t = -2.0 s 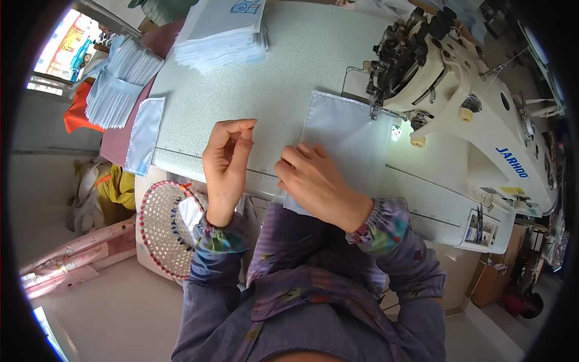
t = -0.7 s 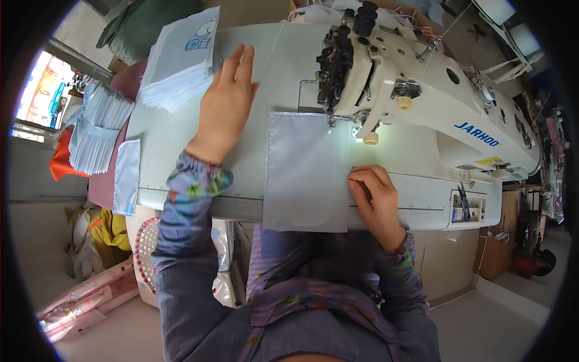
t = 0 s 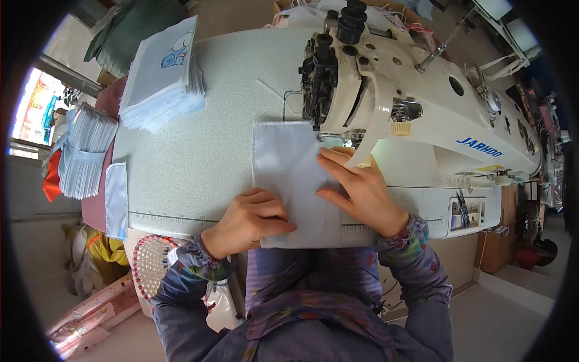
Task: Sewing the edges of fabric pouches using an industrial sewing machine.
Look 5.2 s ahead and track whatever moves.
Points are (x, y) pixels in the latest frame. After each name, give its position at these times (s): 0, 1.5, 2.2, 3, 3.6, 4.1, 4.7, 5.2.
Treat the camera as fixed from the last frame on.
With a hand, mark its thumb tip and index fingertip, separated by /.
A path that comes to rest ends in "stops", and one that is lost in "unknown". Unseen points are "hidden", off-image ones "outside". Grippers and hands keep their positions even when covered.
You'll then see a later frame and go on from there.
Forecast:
plain light blue satin pouch: (295, 184) (264, 147) (259, 115) (184, 188) (173, 191) (172, 194) (169, 196) (124, 191)
black thread snips: (462, 208) (462, 208) (462, 208) (462, 208) (459, 203) (463, 208) (257, 162) (406, 196)
left hand: (276, 237)/(290, 229) (295, 181)/(311, 164) (292, 148)/(308, 139) (148, 228)/(141, 216) (138, 235)/(130, 223) (135, 240)/(127, 228) (132, 243)/(123, 231) (122, 227)/(112, 229)
right hand: (323, 193)/(323, 159) (341, 177)/(323, 158) (345, 177)/(326, 158) (348, 168)/(333, 152) (456, 194)/(463, 189) (461, 203)/(465, 199) (268, 170)/(267, 150) (400, 193)/(406, 173)

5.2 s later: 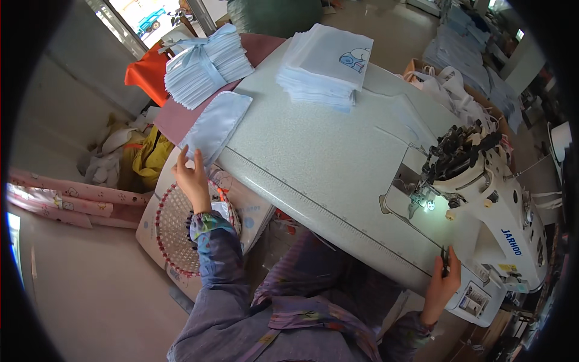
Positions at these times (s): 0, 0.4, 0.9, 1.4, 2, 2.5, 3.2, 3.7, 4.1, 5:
light blue pouch with cartoon print: (333, 56) (335, 56) (331, 54) (359, 213) (354, 220) (365, 222) (364, 218) (365, 215) (367, 210) (370, 209)
black thread snips: (445, 262) (467, 276) (465, 281) stops
left hand: (196, 153)/(183, 148) (325, 91)/(336, 69) (325, 67)/(324, 61) (356, 254)/(363, 241) (390, 188)/(386, 178) (399, 213)/(410, 198) (399, 218)/(411, 196) (398, 213)/(411, 193) (398, 210)/(409, 194) (351, 263)/(375, 257)
right hand: (440, 259)/(451, 246) (466, 274)/(478, 265) (428, 259)/(435, 244) (373, 247)/(383, 224) (368, 249)/(384, 227) (377, 249)/(393, 229) (451, 185)/(452, 175) (436, 229)/(438, 218) (395, 266)/(400, 251) (402, 217)/(413, 197)

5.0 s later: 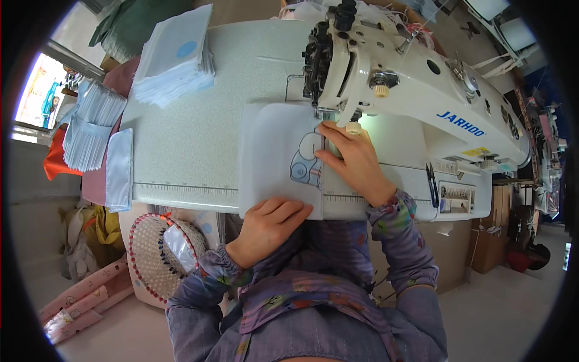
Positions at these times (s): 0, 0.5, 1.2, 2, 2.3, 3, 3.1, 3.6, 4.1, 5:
light blue pouch with cartoon print: (281, 161) (281, 124) (277, 82) (261, 138) (270, 155) (263, 110) (263, 107) (264, 100) (295, 173) (294, 163)
left hand: (291, 224)/(310, 207) (292, 178)/(310, 162) (294, 129)/(310, 119) (290, 151)/(297, 126) (295, 166)/(307, 145) (285, 132)/(306, 131) (285, 126)/(306, 125) (283, 116)/(307, 116) (313, 160)/(317, 131) (246, 192)/(267, 167)
right hand: (320, 152)/(321, 126) (322, 153)/(322, 131) (324, 156)/(321, 133) (330, 147)/(322, 128) (335, 159)/(318, 144) (333, 152)/(319, 139) (333, 152)/(320, 138) (331, 151)/(319, 136) (335, 148)/(324, 134) (314, 166)/(318, 134)

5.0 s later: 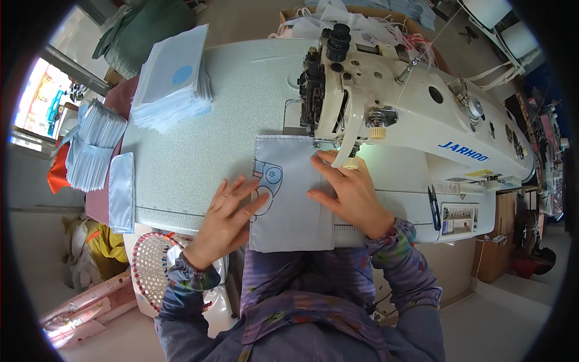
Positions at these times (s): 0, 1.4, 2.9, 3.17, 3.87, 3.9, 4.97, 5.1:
light blue pouch with cartoon print: (292, 193) (278, 126) (259, 119) (251, 139) (119, 193) stops
light blue pouch with blue circle: (173, 65) (173, 65) (173, 65) (173, 65) (170, 69) (171, 68) (276, 209) (277, 209)
left hand: (245, 220)/(265, 197) (279, 168)/(291, 163) (204, 125)/(205, 110) (206, 167)/(206, 154) (165, 121)/(155, 105) (175, 105)/(169, 87) (284, 202)/(280, 185) (287, 162)/(280, 147)
right hand: (312, 194)/(316, 162) (314, 188)/(314, 161) (324, 177)/(312, 160) (336, 173)/(326, 156) (333, 172)/(325, 156) (332, 173)/(324, 157) (306, 224)/(306, 195) (306, 225)/(306, 197)

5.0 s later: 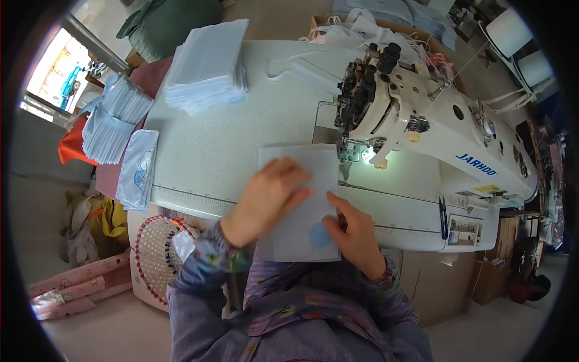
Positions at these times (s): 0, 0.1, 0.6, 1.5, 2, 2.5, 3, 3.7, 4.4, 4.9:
light blue pouch with blue circle: (299, 203) (299, 203) (298, 205) (306, 195) (302, 193) (307, 189) (306, 189) (304, 183) (308, 129) (308, 109)
left hand: (309, 196)/(308, 179) (314, 159)/(310, 144) (316, 154)/(306, 151) (332, 174)/(339, 153) (328, 186)/(335, 175) (313, 250)/(327, 231) (310, 250)/(325, 238) (304, 245)/(324, 233) (310, 180)/(327, 172) (320, 151)/(333, 146)
right hand: (326, 220)/(329, 193) (325, 221)/(328, 194) (321, 221)/(327, 194) (328, 211)/(336, 186) (389, 137)/(392, 127) (344, 250)/(355, 224) (336, 243)/(349, 217) (357, 176)/(345, 158) stops

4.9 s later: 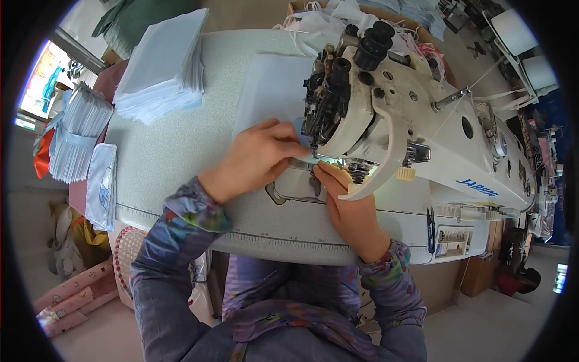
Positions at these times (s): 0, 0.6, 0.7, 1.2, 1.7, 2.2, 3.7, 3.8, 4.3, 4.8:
light blue pouch with blue circle: (273, 109) (252, 191) (254, 194) (255, 185) (253, 154) (255, 127) (283, 206) (282, 206) (281, 176) (280, 136)
left hand: (287, 159)/(303, 152) (286, 193)/(297, 169) (296, 195)/(308, 169) (287, 196)/(302, 182) (273, 180)/(296, 181) (275, 146)/(302, 149) (223, 225)/(249, 210) (235, 235)/(267, 225) (256, 236)/(270, 224) (260, 184)/(277, 180)
right hand: (334, 190)/(317, 169) (332, 193)/(315, 175) (333, 195)/(317, 177) (330, 195)/(315, 177) (331, 195)/(313, 177) (332, 192)/(314, 172) (308, 201)/(310, 173) (306, 205)/(310, 175) stops

